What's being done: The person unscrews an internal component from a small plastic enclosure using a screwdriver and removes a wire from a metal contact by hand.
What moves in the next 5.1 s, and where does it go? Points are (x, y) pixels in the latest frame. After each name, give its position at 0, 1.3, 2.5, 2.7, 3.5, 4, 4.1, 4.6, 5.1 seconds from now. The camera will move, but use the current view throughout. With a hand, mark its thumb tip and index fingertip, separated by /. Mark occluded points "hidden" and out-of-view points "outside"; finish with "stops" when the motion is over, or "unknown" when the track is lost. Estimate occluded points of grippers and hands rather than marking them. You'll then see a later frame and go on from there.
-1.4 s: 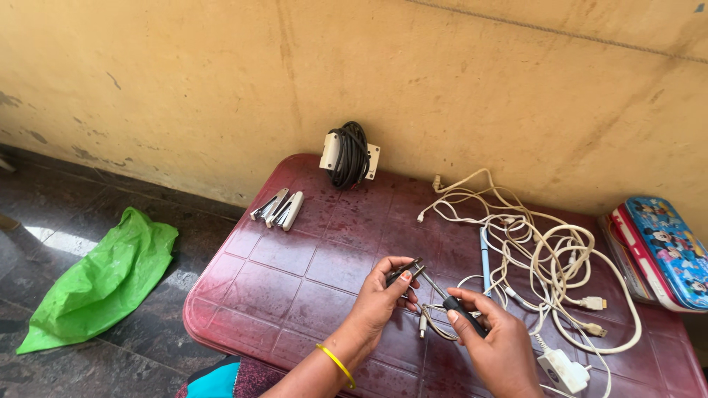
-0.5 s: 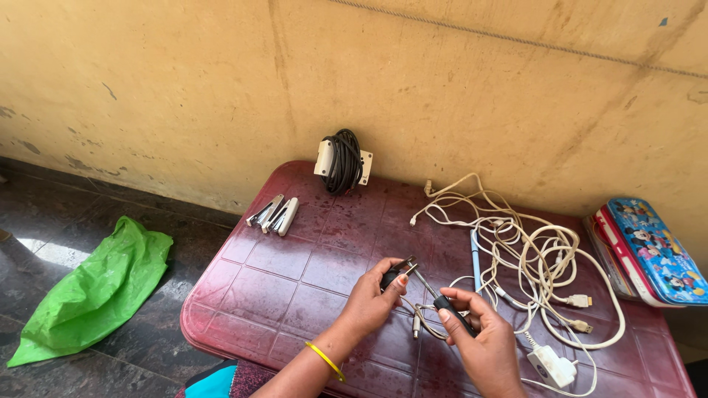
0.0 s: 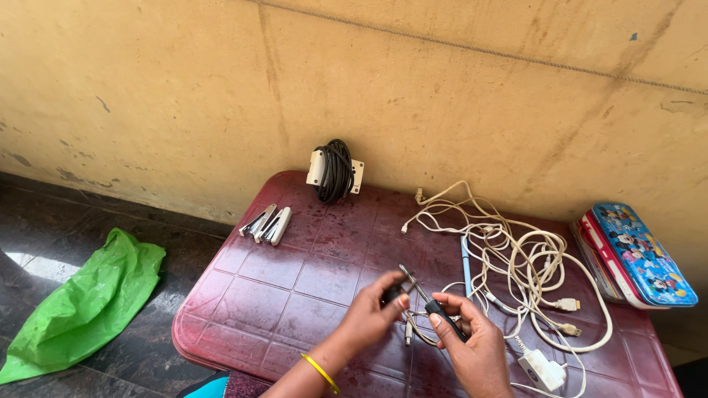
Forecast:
black-handled screwdriver: (435, 308) (452, 316) (482, 283) (433, 300) (423, 314) (430, 310) (431, 310) stops
small dark plastic switch enclosure: (395, 290) (335, 253) (388, 291) (385, 286) (382, 283) (389, 277) (389, 277) (387, 283) (410, 301)
left hand: (409, 300)/(409, 278) (339, 241)/(351, 246) (372, 265)/(403, 283) (368, 264)/(402, 274) (370, 271)/(379, 270) (394, 281)/(387, 258) (396, 282)/(394, 259) (402, 291)/(391, 250) (423, 315)/(399, 252)
right hand: (432, 319)/(434, 298) (450, 326)/(444, 327) (477, 303)/(487, 272) (443, 321)/(444, 288) (425, 330)/(426, 301) (426, 323)/(431, 296) (429, 323)/(433, 296) (434, 322)/(436, 295) (438, 317)/(435, 297)

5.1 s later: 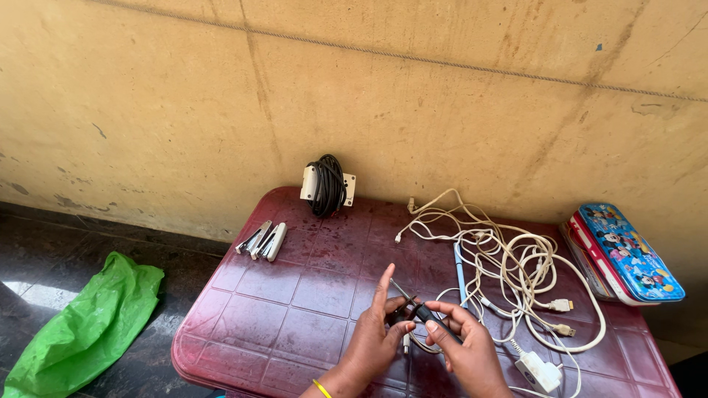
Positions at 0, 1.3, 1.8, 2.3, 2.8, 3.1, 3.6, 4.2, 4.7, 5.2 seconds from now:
black-handled screwdriver: (426, 315) (439, 310) (419, 323) (424, 327) (413, 331) (409, 337) (402, 348) (409, 341) (445, 316) (442, 338)
small dark plastic switch enclosure: (400, 311) (358, 267) (369, 280) (363, 280) (366, 292) (372, 293) (351, 287) (366, 292) (382, 291) hidden
left hand: (414, 323)/(388, 263) (353, 266)/(368, 266) (359, 273)/(377, 277) (350, 269)/(374, 278) (351, 269)/(376, 291) (362, 274)/(380, 291) (341, 264)/(375, 264) (352, 269)/(379, 279) (393, 303)/(396, 290) (408, 339)/(423, 324)
right hand: (429, 325)/(426, 306) (439, 326)/(442, 299) (423, 341)/(420, 306) (426, 345)/(423, 312) (415, 349)/(413, 314) (405, 355)/(404, 312) (401, 364)/(394, 324) (407, 359)/(404, 318) (444, 328)/(441, 302) (422, 335)/(425, 327)

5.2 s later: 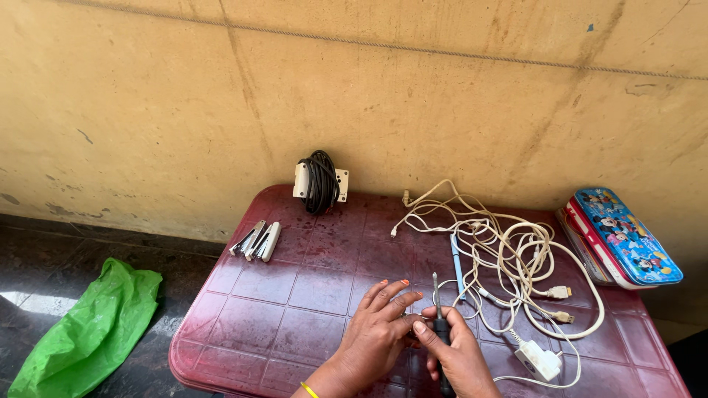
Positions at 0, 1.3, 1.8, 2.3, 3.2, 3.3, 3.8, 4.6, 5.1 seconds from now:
black-handled screwdriver: (440, 327) (427, 327) (416, 334) stops
small dark plastic switch enclosure: hidden (375, 297) (378, 301) (376, 302) (373, 296) (374, 296) (372, 292) (360, 299) (367, 304)
left hand: (405, 331)/(419, 315) (366, 279)/(384, 277) (363, 279)/(382, 285) (362, 280)/(378, 285) (367, 286)/(379, 288) (368, 287)/(380, 288) (371, 286)/(381, 289) (347, 270)/(377, 285) (355, 273)/(385, 291)
right hand: (420, 326)/(423, 317) (426, 352)/(419, 301) (416, 351)/(407, 313) (410, 348)/(406, 315) (413, 350)/(404, 315) (414, 351)/(405, 314) (419, 339)/(407, 321) (408, 351)/(403, 319) (412, 350)/(404, 316)

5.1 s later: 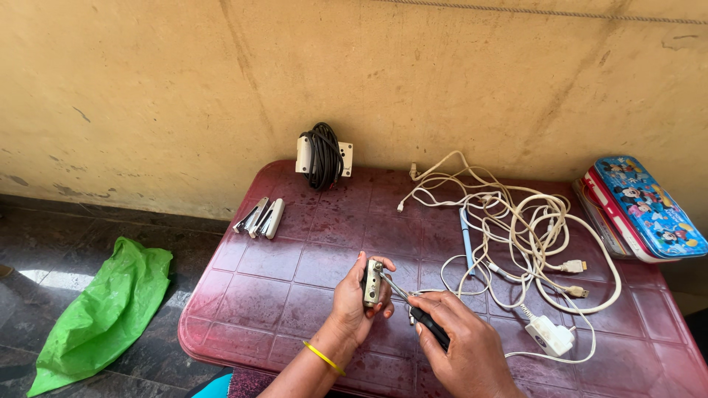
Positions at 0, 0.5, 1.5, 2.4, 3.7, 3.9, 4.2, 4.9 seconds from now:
black-handled screwdriver: (420, 315) (421, 315) (417, 319) (420, 321) (407, 328) (407, 328) (413, 317) (425, 300)
small dark plastic switch enclosure: (372, 283) (371, 283) (369, 278) (373, 278) (378, 283) (376, 285) (378, 277) (389, 265)
left hand: (359, 252)/(390, 269) (362, 251)/(395, 268) (359, 246)/(386, 266) (366, 249)/(382, 269) (371, 254)/(390, 274) (371, 252)/(390, 273) (361, 247)/(397, 261) (386, 265)/(400, 267)
right hand: (418, 330)/(411, 296) (421, 331)/(413, 296) (417, 334)/(410, 308) (426, 319)/(410, 309) (409, 345)/(395, 312) (410, 345)/(397, 312) (413, 330)/(404, 308) (432, 303)/(421, 287)

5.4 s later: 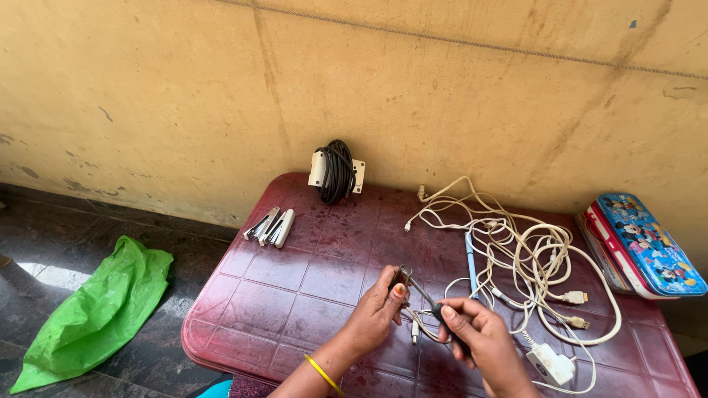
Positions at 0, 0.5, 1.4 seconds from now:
black-handled screwdriver: (441, 314) (428, 324) (442, 308)
right hand: (444, 311)/(434, 307) (437, 320)/(412, 321) (436, 318)/(442, 304)

